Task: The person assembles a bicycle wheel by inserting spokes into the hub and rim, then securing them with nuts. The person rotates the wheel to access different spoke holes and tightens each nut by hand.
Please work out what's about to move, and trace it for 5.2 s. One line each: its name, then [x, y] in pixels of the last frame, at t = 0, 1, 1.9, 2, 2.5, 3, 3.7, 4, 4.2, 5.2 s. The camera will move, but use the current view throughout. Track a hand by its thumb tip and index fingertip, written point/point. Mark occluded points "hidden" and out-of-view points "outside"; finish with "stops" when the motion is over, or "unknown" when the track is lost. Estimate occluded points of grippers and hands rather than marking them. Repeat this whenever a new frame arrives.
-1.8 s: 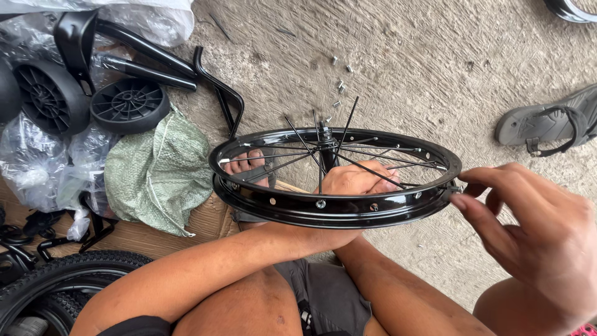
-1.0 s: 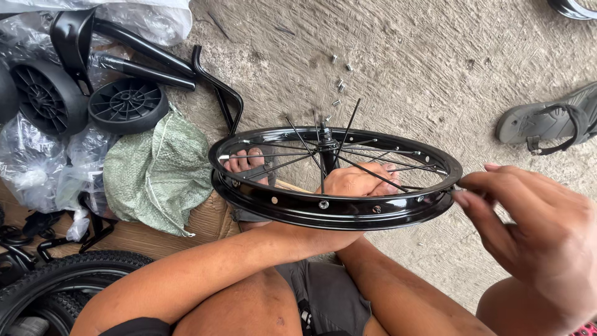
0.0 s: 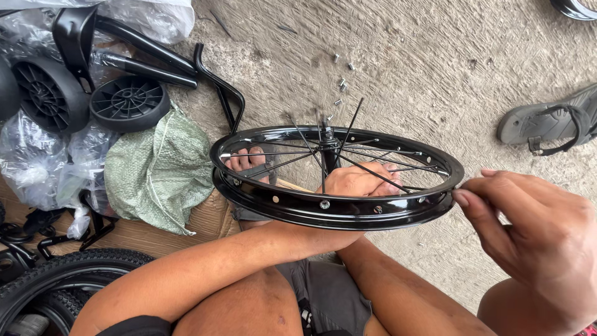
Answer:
black spoked bicycle wheel: [337, 175] [337, 176] [337, 173] [334, 173] [325, 180] [326, 180] [334, 177] [345, 172] [346, 168] [356, 164]
small silver spoke nut: [456, 190] [457, 192] [442, 211] [440, 214] [432, 224] [436, 222] [449, 212] hidden hidden hidden
small silver spoke nut: [342, 84] [342, 84] [342, 84] [342, 84] [342, 84] hidden hidden hidden hidden [432, 213]
left hand: [398, 191]/[397, 189] [397, 192]/[396, 190] [397, 196]/[403, 191] [392, 201]/[399, 191] [375, 208]/[387, 201] [377, 211]/[382, 206] [384, 214]/[396, 193] [405, 204]/[408, 199] [415, 197]/[418, 195] [426, 202]/[433, 188]
right hand: [456, 193]/[467, 184] [456, 200]/[464, 192] [419, 204]/[414, 165] [410, 215]/[412, 169] [361, 75]/[361, 55] [350, 85]/[335, 79] [424, 116]/[430, 111] [435, 222]/[442, 214] [432, 225]/[429, 212] [476, 235]/[450, 219]

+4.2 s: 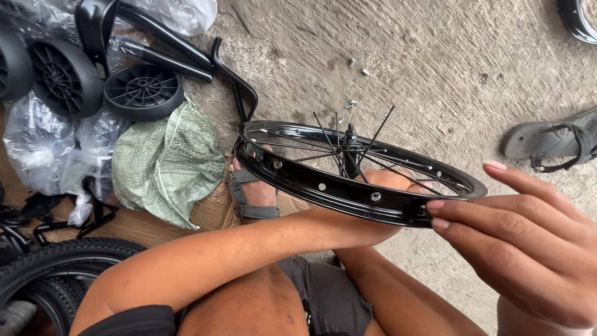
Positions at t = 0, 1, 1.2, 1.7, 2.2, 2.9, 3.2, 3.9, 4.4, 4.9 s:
black spoked bicycle wheel: [357, 172] [366, 169] [367, 168] [368, 169] [370, 169] [371, 166] [379, 146] [380, 143] [383, 143] [387, 137]
small silver spoke nut: hidden [445, 222] [444, 221] [445, 219] [449, 219] [455, 201] [456, 193] [457, 196] [461, 200] [465, 201]
left hand: [422, 205]/[425, 203] [434, 210]/[442, 198] [435, 211]/[444, 197] [438, 214]/[450, 195] [443, 216]/[457, 191] [433, 216]/[452, 181] [446, 204]/[461, 189] [449, 209]/[464, 191] stops
right hand: [444, 234]/[442, 221] [484, 247]/[460, 229] [465, 268]/[457, 226] [466, 279]/[462, 220] [466, 278]/[467, 219] [479, 213]/[474, 195] [481, 199]/[473, 183] [481, 198]/[477, 180] [484, 210]/[478, 189] [478, 207]/[483, 187]

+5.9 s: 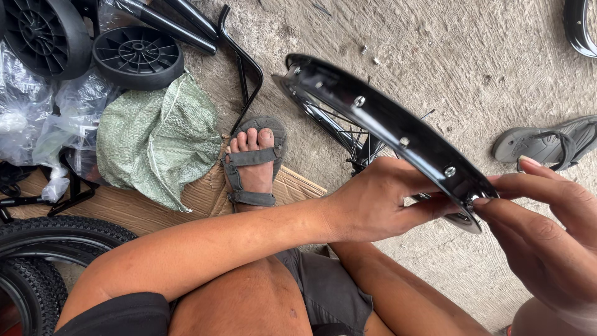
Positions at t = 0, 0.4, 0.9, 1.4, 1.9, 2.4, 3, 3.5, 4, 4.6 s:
black spoked bicycle wheel: [384, 140] [394, 131] [394, 133] [396, 132] [400, 130] [400, 132] [401, 131] [403, 129] [412, 116] [418, 111]
small silver spoke nut: [472, 201] [479, 194] [480, 195] [484, 204] hidden hidden hidden hidden hidden hidden
left hand: [454, 212]/[468, 195] [458, 208]/[468, 191] [458, 209]/[471, 192] [458, 212]/[469, 196] [459, 212]/[469, 195] [457, 215]/[467, 196] [460, 215]/[468, 196] [459, 211]/[467, 197] [482, 182]/[489, 168] [492, 163]/[497, 144]
right hand: [478, 203]/[484, 193] [483, 206]/[487, 188] [485, 204]/[486, 187] [485, 211]/[491, 188] [485, 210]/[488, 189] [485, 212]/[491, 191] [482, 213]/[485, 192] [489, 209]/[497, 181] [524, 171]/[528, 156] [534, 155]/[559, 135]

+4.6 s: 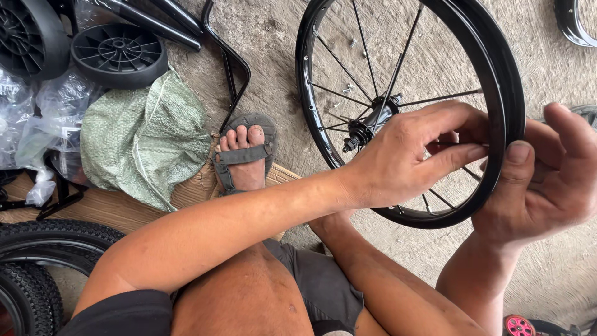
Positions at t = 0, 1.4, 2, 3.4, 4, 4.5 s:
left hand: [481, 156]/[486, 137] [472, 149]/[489, 139] [466, 152]/[478, 147] [462, 160]/[478, 150] [468, 149]/[484, 147] [470, 147]/[487, 138]
right hand: [523, 147]/[548, 126] [518, 144]/[526, 132] [514, 149]/[528, 134] [511, 145]/[525, 132] [510, 146]/[525, 131] [505, 149]/[522, 132]

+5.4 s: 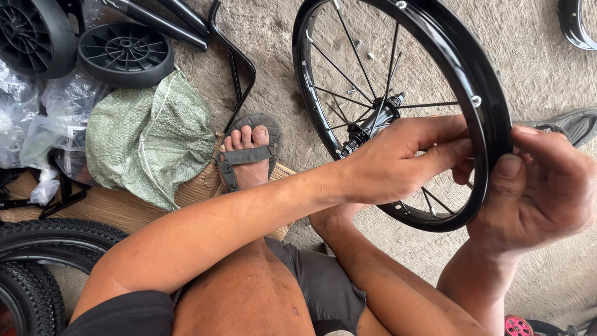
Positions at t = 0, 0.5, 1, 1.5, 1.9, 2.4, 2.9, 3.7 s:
black spoked bicycle wheel: [400, 107] [411, 99] [420, 96] [408, 103] [413, 101] [416, 97] [413, 97] [411, 96]
thin black spoke: hidden hidden [402, 77] [397, 72] [378, 85] [385, 78] [397, 75] [388, 81]
left hand: [473, 154]/[492, 148] [438, 131]/[454, 125] [386, 133]/[383, 112] [388, 129]/[380, 110] [377, 129]/[368, 118] [386, 120]/[375, 120] [398, 103]/[384, 108] [374, 144]/[377, 125]
right hand: [509, 163]/[522, 146] [479, 165]/[529, 128] [507, 127]/[548, 92] [489, 149]/[531, 122] [491, 143]/[535, 115] [500, 132]/[541, 103] [498, 138]/[538, 101] [496, 136]/[536, 104]

